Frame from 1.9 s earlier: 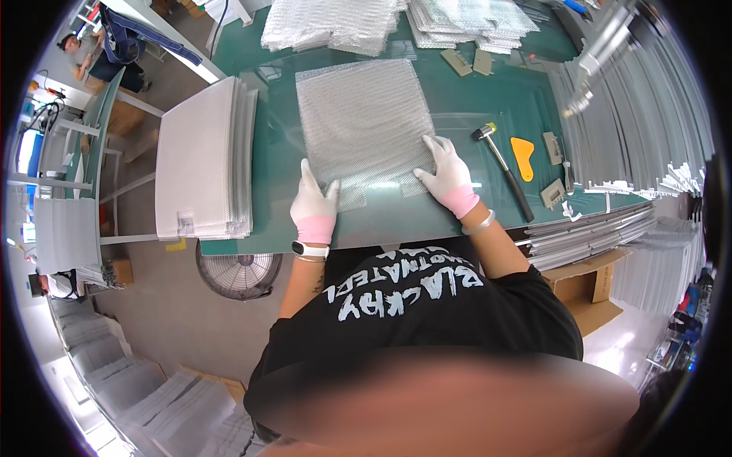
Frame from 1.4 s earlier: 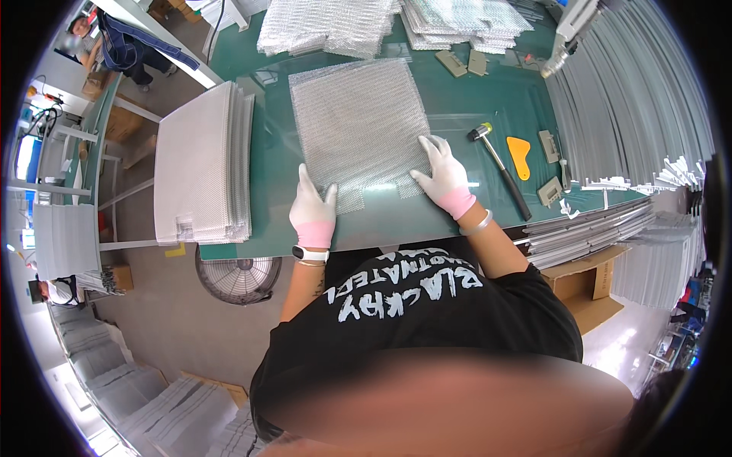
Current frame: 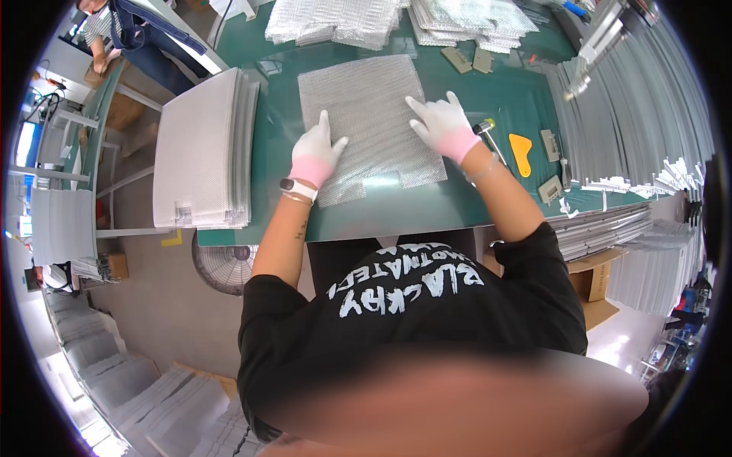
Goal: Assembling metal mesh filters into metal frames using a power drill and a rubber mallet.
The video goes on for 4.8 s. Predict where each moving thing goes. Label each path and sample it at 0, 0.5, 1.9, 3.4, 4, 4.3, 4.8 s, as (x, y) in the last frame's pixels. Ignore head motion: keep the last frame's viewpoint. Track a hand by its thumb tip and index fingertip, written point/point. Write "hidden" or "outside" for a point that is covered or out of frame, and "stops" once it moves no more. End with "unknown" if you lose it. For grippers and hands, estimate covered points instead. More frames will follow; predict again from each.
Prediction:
notched metal mesh sheet: hidden hidden outside (401, 26) (297, 161) (328, 138) (367, 124)
left hand: (344, 138)/(329, 123) (345, 114)/(327, 95) (352, 108)/(328, 77) (393, 147)/(393, 109) (297, 243)/(244, 231) (310, 205)/(274, 178) (343, 180)/(316, 148)
right hand: (413, 127)/(411, 104) (399, 88)/(402, 72) (472, 16)/(498, 6) (437, 133)/(491, 75) (398, 178)/(396, 135) (411, 175)/(415, 142) (436, 169)/(444, 141)

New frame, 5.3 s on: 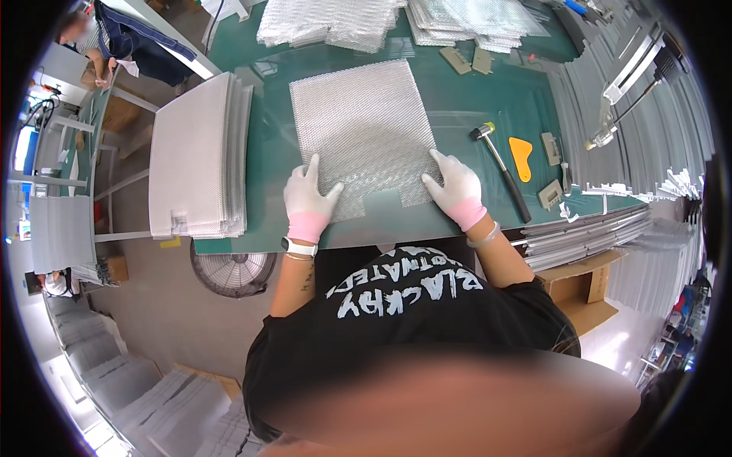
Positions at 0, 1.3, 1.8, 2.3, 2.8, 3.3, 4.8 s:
notched metal mesh sheet: (363, 134) (376, 157) (376, 157) (376, 157) (376, 157) (376, 157) (383, 181)
beige plastic latch: (483, 61) (444, 204) (396, 248) (402, 244) (394, 242) (395, 239) (427, 254)
left hand: (339, 185)/(315, 155) (369, 258)/(380, 256) (368, 240)/(378, 243) (383, 240)/(390, 238) (385, 237)/(390, 238) (377, 245)/(391, 234) (420, 238)/(423, 207)
right hand: (427, 176)/(435, 151) (458, 202)/(463, 187) (401, 245)/(395, 247) (400, 245)/(400, 244) (415, 227)/(408, 230) (416, 227)/(415, 229) (432, 237)/(426, 237)

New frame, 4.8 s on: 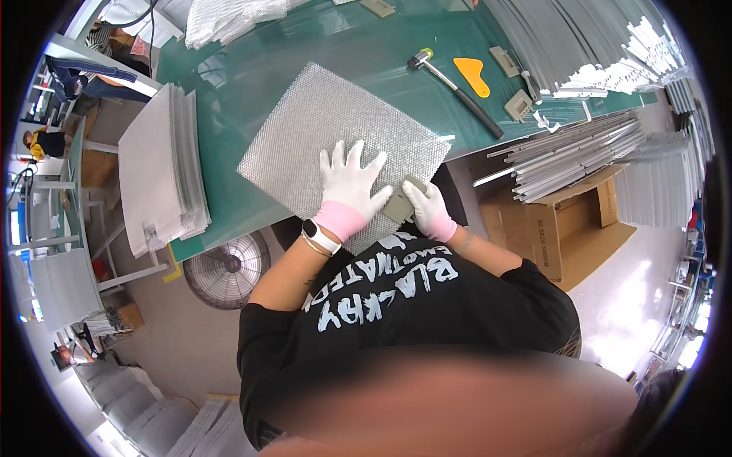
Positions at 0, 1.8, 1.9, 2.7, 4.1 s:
notched metal mesh sheet: (337, 143) (347, 139) (346, 137) (332, 115) (332, 115)
beige plastic latch: (401, 203) (405, 197) (400, 194) (372, 162) (372, 162)
aluminium frame strip: hidden hidden hidden (432, 188) (441, 210)
left hand: (387, 187)/(381, 153) (397, 176)/(406, 146) (394, 171)/(403, 142) (386, 197)/(391, 192) (388, 182)/(400, 169)
right hand: (403, 185)/(397, 187) (402, 175)/(393, 180) (395, 179)/(386, 185) (379, 248)/(379, 243) (413, 147)/(409, 132)

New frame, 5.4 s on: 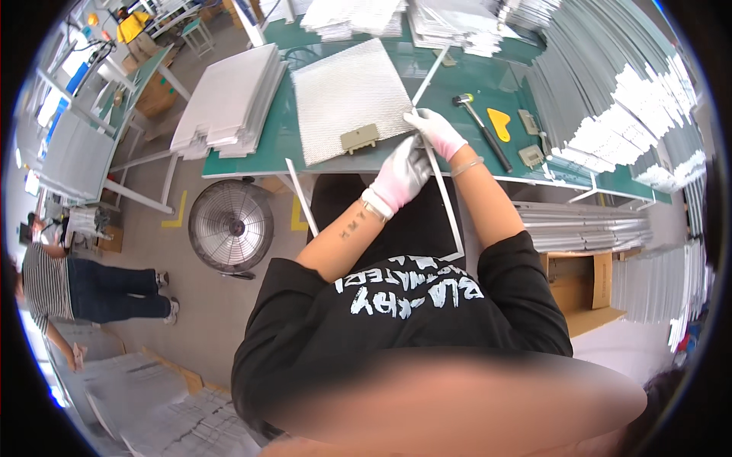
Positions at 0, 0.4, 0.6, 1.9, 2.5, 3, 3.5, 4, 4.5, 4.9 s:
notched metal mesh sheet: (352, 97) (347, 96) (352, 100) (366, 60) (344, 63) outside outside (394, 42) (396, 39) (394, 63)
beige plastic latch: (359, 138) (360, 133) (364, 133) (370, 141) (352, 142) (362, 57) (401, 48) (393, 105) (394, 89) (393, 107)
aluminium frame strip: (444, 200) (445, 194) (448, 193) (445, 182) (435, 171) (463, 105) (468, 96) (476, 93) (468, 89) (464, 102)
left hand: (407, 139)/(422, 139) (296, 144)/(298, 132) (301, 152)/(303, 133) (286, 130)/(287, 112) (271, 141)/(269, 119) (270, 67)/(268, 51) (327, 44)/(320, 34) (334, 99)/(333, 85) (315, 44)/(308, 28) (319, 69)/(311, 55)
right hand: (411, 116)/(411, 119) (411, 123)/(410, 121) (420, 119)/(415, 117) (445, 144)/(438, 130) (426, 131)/(417, 118) (458, 46)/(461, 49) (476, 51)/(480, 58) (454, 104)/(453, 95) (476, 47)/(483, 51) (470, 65)/(472, 58)

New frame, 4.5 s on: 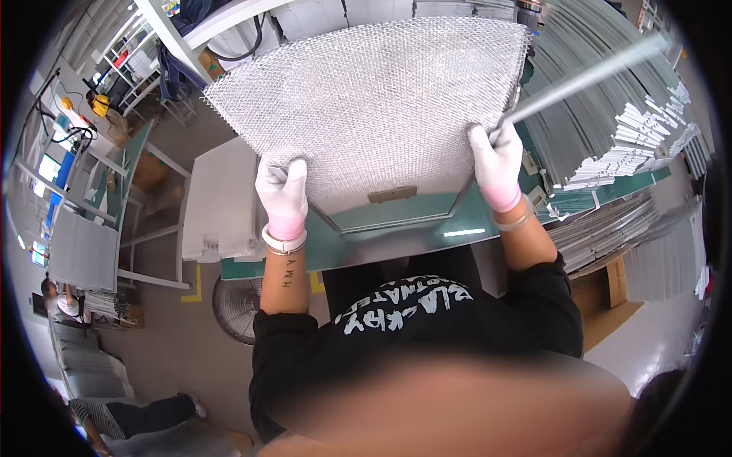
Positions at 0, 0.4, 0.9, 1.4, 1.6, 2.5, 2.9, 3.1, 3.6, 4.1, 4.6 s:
notched metal mesh sheet: (377, 114) (378, 136) (393, 175) (413, 260) (415, 279) (398, 206) (415, 270) (415, 282) (405, 287) (381, 191) (372, 180)
beige plastic latch: (392, 194) (393, 204) (393, 216) (398, 229) (398, 231) (391, 226) (387, 222) (388, 224) (382, 225) (377, 215) (375, 208)
aluminium frame strip: (468, 186) (463, 192) (487, 158) (503, 211) (508, 223) (495, 167) (474, 215) (475, 233) (471, 237) (465, 166) (453, 165)
left hand: (300, 160)/(287, 144) (309, 180)/(297, 165) (332, 213)/(325, 194) (356, 252)/(373, 236) (357, 265)/(375, 244) (314, 242)/(310, 234) (319, 332)/(345, 317) (348, 324)/(368, 304) (348, 306)/(370, 270) (300, 222)/(302, 204) (278, 195)/(280, 182)
right hand: (468, 127)/(475, 130) (463, 144)/(463, 131) (455, 177)/(456, 161) (450, 227)/(437, 223) (454, 234)/(438, 229) (493, 180)/(481, 181) (525, 260)/(511, 247) (510, 287)/(506, 279) (502, 294)/(502, 281) (478, 142)/(472, 123) (460, 132)/(454, 128)

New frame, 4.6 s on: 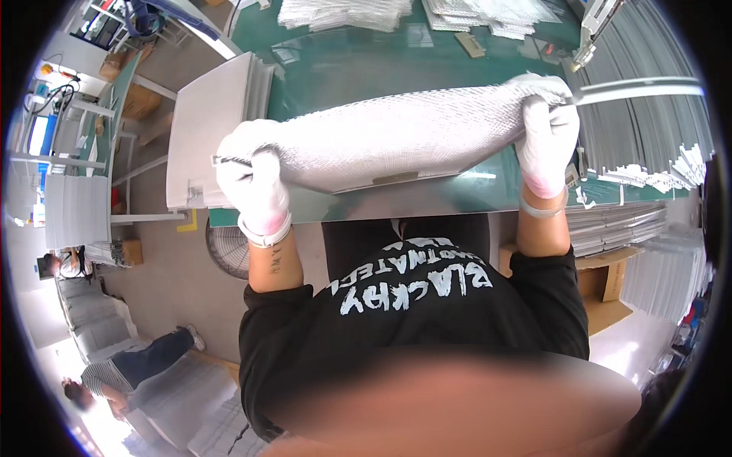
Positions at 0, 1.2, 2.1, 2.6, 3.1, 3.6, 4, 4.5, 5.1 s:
notched metal mesh sheet: (395, 139) (378, 129) (370, 129) (386, 144) (391, 148) (398, 156) (367, 182) (353, 188) (341, 160)
beige plastic latch: (396, 178) (375, 187) (365, 191) (384, 186) (392, 192) (402, 202) (387, 215) (363, 227) (356, 216)
aluminium frame strip: (509, 143) (490, 127) (478, 127) (501, 148) (495, 154) (509, 166) (359, 136) (315, 145) (290, 100)
yellow plastic scraper: hidden (494, 184) (540, 146) (542, 155) (544, 166) stops
left hand: (266, 150)/(268, 133) (285, 112)/(264, 141) (291, 115)/(272, 141) (277, 150)/(277, 141) (268, 147)/(266, 141) (276, 159)/(273, 145) (290, 172)/(286, 160) (294, 165)/(224, 152) (262, 125)/(226, 113)
right hand: (519, 95)/(513, 88) (509, 181)/(504, 170) (539, 155)/(534, 154) (526, 114)/(517, 93) (505, 95)/(595, 65) (528, 123)/(510, 91) (461, 148)/(437, 137) (403, 144)/(356, 136) (395, 103)/(311, 88)

